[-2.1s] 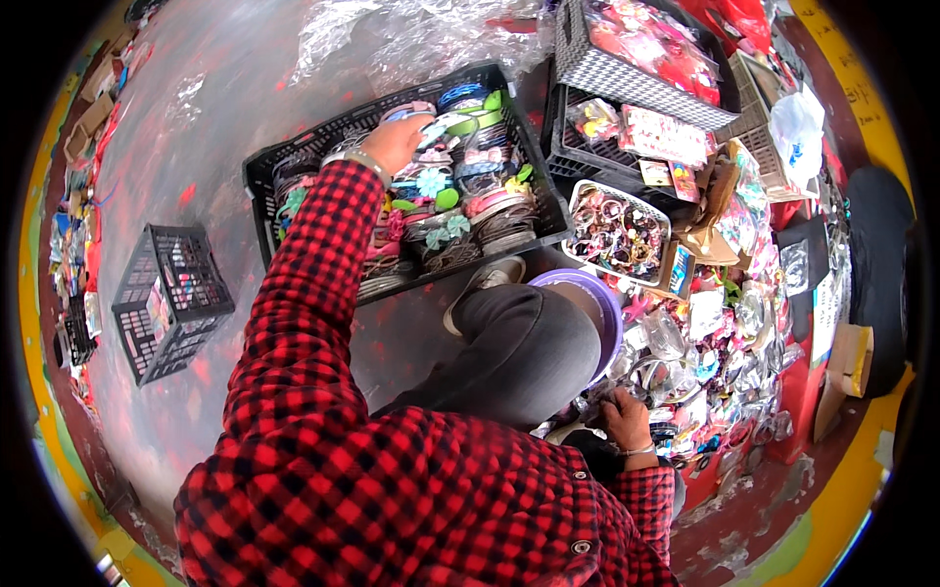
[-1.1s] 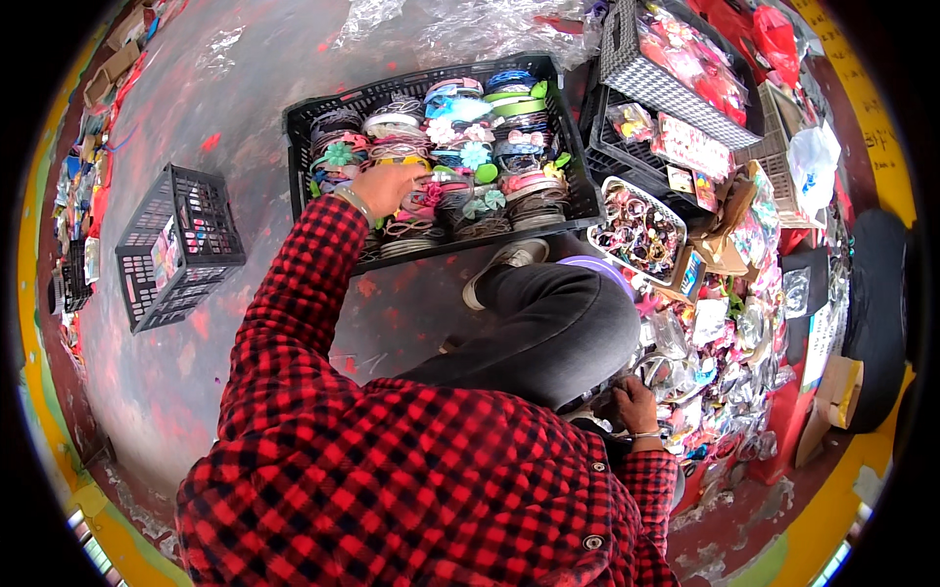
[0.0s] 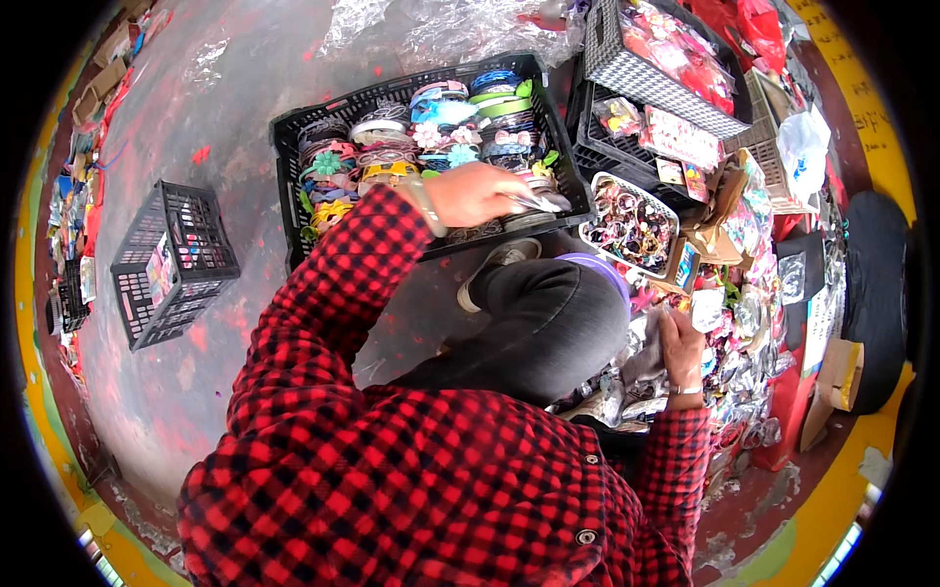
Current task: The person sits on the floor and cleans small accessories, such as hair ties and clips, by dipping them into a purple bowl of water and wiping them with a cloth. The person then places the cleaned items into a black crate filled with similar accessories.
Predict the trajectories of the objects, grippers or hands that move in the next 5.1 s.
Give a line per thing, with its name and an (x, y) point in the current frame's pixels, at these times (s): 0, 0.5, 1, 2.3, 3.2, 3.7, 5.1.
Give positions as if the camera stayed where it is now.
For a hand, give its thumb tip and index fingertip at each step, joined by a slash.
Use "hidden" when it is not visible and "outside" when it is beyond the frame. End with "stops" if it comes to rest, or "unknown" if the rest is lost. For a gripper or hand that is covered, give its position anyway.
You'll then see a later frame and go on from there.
grey-brown wiping cloth: (645, 357) (606, 260) (610, 281) (602, 292) (602, 296) (602, 294) (576, 248)
bundle of thin silvery headbands: (529, 203) (571, 213) (583, 230) (572, 242) (577, 251) (575, 250) (531, 204)
left hand: (515, 206)/(526, 195) (498, 180)/(505, 173) (449, 236)/(458, 230) (466, 212)/(471, 204) (470, 220)/(472, 201) (473, 222)/(475, 204) (446, 245)/(471, 239)
right hand: (658, 320)/(661, 314) (610, 227)/(608, 216) (616, 256)/(617, 247) (599, 272)/(601, 265) (600, 281)/(602, 275) (599, 279)/(600, 275) (572, 230)/(568, 220)

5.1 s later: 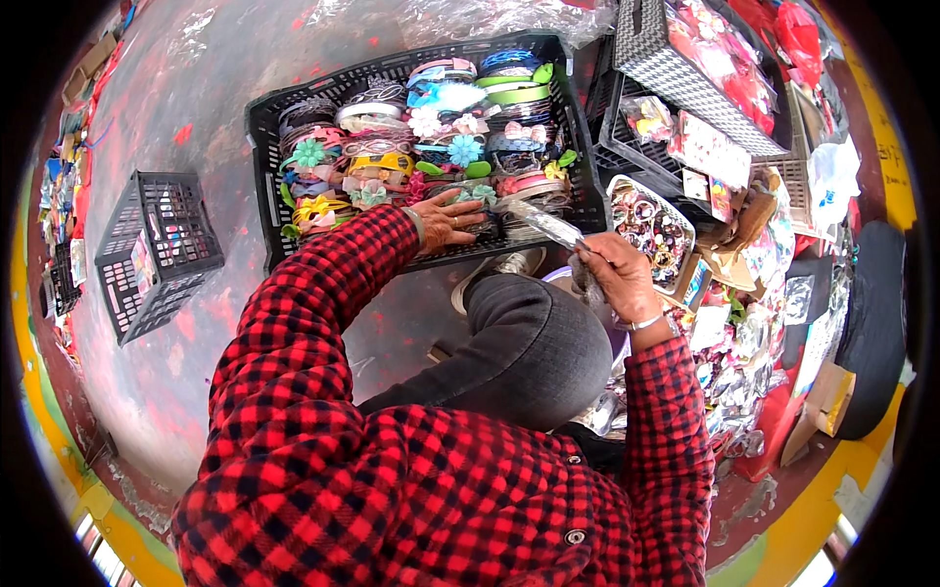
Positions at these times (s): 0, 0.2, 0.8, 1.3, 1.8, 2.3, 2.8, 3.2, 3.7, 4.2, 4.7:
grey-brown wiping cloth: (587, 282) (568, 269) (528, 265) (519, 267) (616, 354) (590, 464) (651, 453) (604, 363) (599, 350) (662, 422) (661, 440)
bundle of thin silvery headbands: (542, 223) (520, 223) (473, 238) (466, 242) hidden hidden hidden hidden hidden hidden hidden
bundle of thin brownish headbands: hidden hidden hidden hidden hidden hidden (665, 342) (665, 342) (665, 342) (712, 408) (730, 379)
left hand: (441, 246)/(469, 240) (440, 243)/(470, 235) (442, 237)/(473, 234) (441, 245)/(484, 231) (457, 245)/(486, 230) (451, 241)/(480, 223) (758, 331)/(732, 343) (694, 365)/(681, 380) (689, 394)/(675, 405) (710, 389)/(698, 392) (731, 377)/(728, 384)
right hand: (586, 259)/(583, 248) (562, 247)/(559, 237) (510, 239)/(509, 239) (500, 234)/(488, 225) (625, 325)/(621, 306) (607, 440)/(604, 428) (666, 442)/(664, 427) (626, 353)/(629, 349) (631, 343)/(627, 345) (697, 403)/(689, 400) (707, 427)/(711, 411)

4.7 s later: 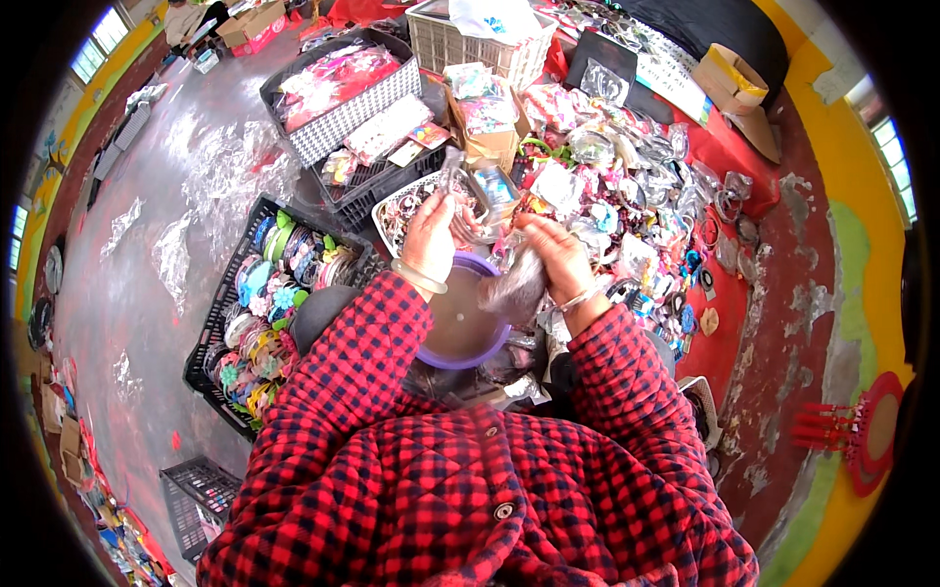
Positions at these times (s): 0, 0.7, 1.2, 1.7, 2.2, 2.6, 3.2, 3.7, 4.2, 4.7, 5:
grey-brown wiping cloth: (515, 286) (503, 245) (517, 250) (513, 250) (533, 254) (575, 216) (495, 239) (495, 277) (512, 280) (528, 271) (531, 270)
bundle of thin brownish headbands: (464, 198) (480, 194) (469, 197) (480, 199) (473, 201) (466, 194) hidden hidden (497, 262) (506, 260) (508, 256)
left hand: (450, 198)/(466, 202) (484, 224)/(482, 211) (475, 219)/(476, 210) (481, 221)/(486, 217) (478, 220)/(478, 213) (478, 220)/(486, 212) (514, 232)/(532, 226) (516, 271)/(524, 256) (509, 271)/(520, 267) (493, 263)/(492, 276) (486, 257)/(488, 266)
right hand: (525, 234)/(518, 224) (525, 247)/(527, 231) (547, 234)/(541, 228) (552, 226)/(560, 220) (571, 226)/(550, 221) (601, 211)/(591, 205) (516, 279)/(532, 276) (497, 269)/(503, 246) (510, 252)/(529, 260) (535, 248)/(541, 258) (543, 239)/(536, 249)

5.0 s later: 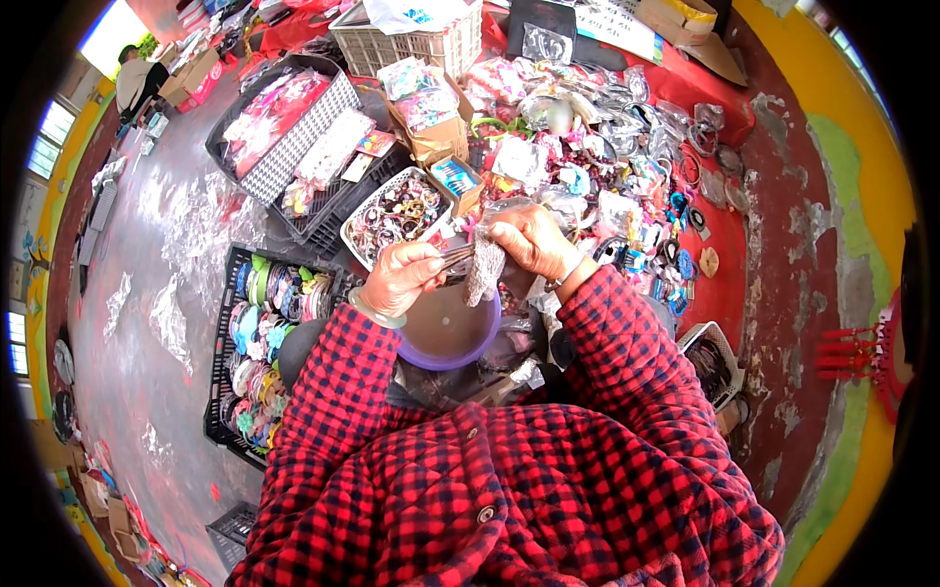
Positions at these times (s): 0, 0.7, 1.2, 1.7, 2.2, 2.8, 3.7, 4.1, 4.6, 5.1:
grey-brown wiping cloth: (486, 263) (472, 272) (514, 233) (497, 219) (479, 247) (450, 249) (440, 275) (440, 262) (443, 285) (447, 270)
bundle of thin brownish headbands: (458, 254) (455, 249) (410, 205) (409, 194) (447, 201) (428, 207) (401, 223) (412, 208) (408, 242) (423, 222)
left hand: (436, 261)/(442, 269) (450, 266)/(459, 271) (371, 231)/(388, 241) (425, 233)/(428, 217) (464, 265)/(468, 252) (408, 215)/(426, 216) (361, 207)/(380, 212) (408, 219)/(435, 230) (384, 212)/(403, 223) (403, 219)/(431, 225)
right hand: (489, 229)/(488, 238) (473, 243)/(486, 247) (544, 174)/(535, 198) (529, 179)/(505, 180) (481, 223)/(465, 215) (456, 254)/(460, 247) (456, 277)/(447, 264) (449, 269)/(446, 257) (446, 283)/(435, 277) (452, 274)/(443, 261)

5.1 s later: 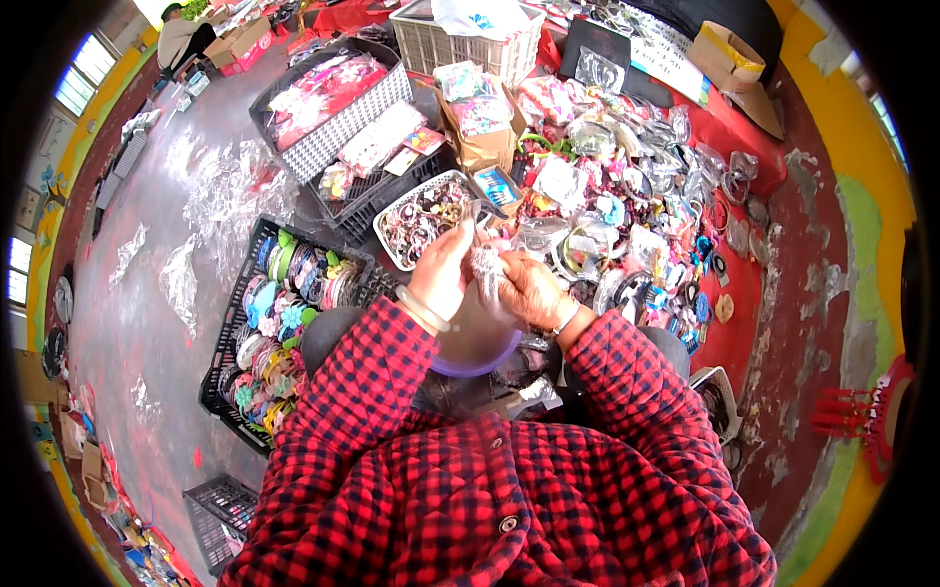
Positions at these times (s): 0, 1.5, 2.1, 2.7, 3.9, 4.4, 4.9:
grey-brown wiping cloth: (491, 279) (486, 286) (514, 241) (498, 269) (534, 266) (543, 265) (598, 225)
bundle of thin brownish headbands: (476, 227) (464, 224) (416, 190) (493, 234) (516, 245) (504, 241) (519, 250)
left hand: (458, 222)/(485, 232) (431, 207)/(450, 213) (403, 197)/(424, 207) (511, 261)/(519, 248) (510, 296)/(508, 291) (507, 305)/(509, 303) (504, 292)/(503, 289)
right hand: (495, 283)/(488, 270) (486, 287)/(476, 278) (537, 246)/(522, 240) (518, 246)/(505, 237) (553, 216)/(535, 209) (563, 209)/(542, 209) (645, 193)/(620, 179)

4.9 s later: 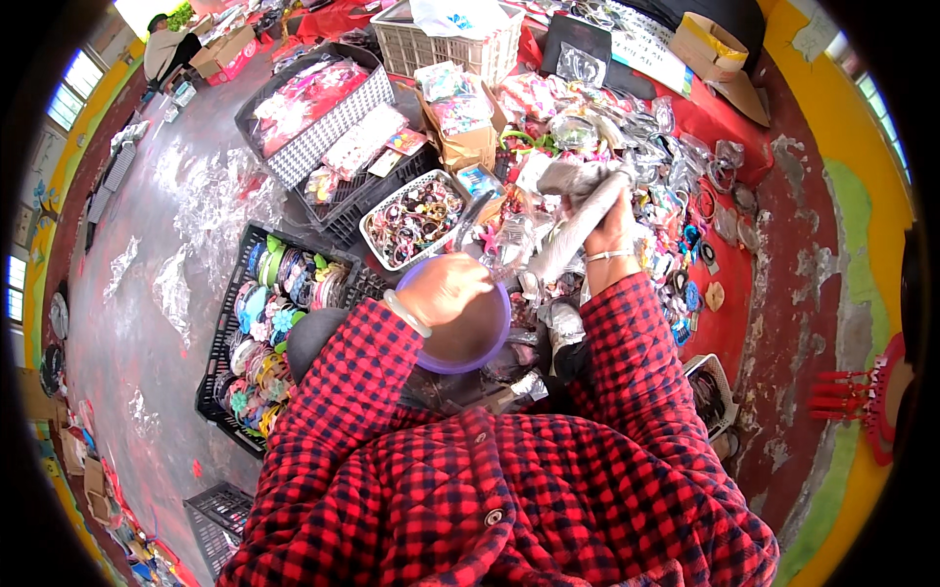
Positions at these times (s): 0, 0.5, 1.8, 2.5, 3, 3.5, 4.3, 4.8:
grey-brown wiping cloth: (576, 214) (476, 257) (545, 210) (497, 224) (455, 264) (453, 279) stops
bundle of thin brownish headbands: (496, 242) (439, 175) (421, 185) (507, 171) (447, 207) (438, 230) (454, 212) (444, 224)
left hand: (483, 285)/(483, 282) (422, 221)/(434, 238) (380, 206)/(407, 229) (428, 214)/(444, 224) (448, 222)/(463, 221) (419, 211)/(436, 212) (443, 221)/(459, 226) (420, 211)/(444, 222)
right hand: (622, 181)/(596, 168) (491, 229)/(479, 223) (588, 184)/(552, 175) (508, 217)/(498, 208) (455, 259)/(453, 252) (451, 272)/(446, 275) (462, 268)/(460, 260) (472, 277)/(463, 265)

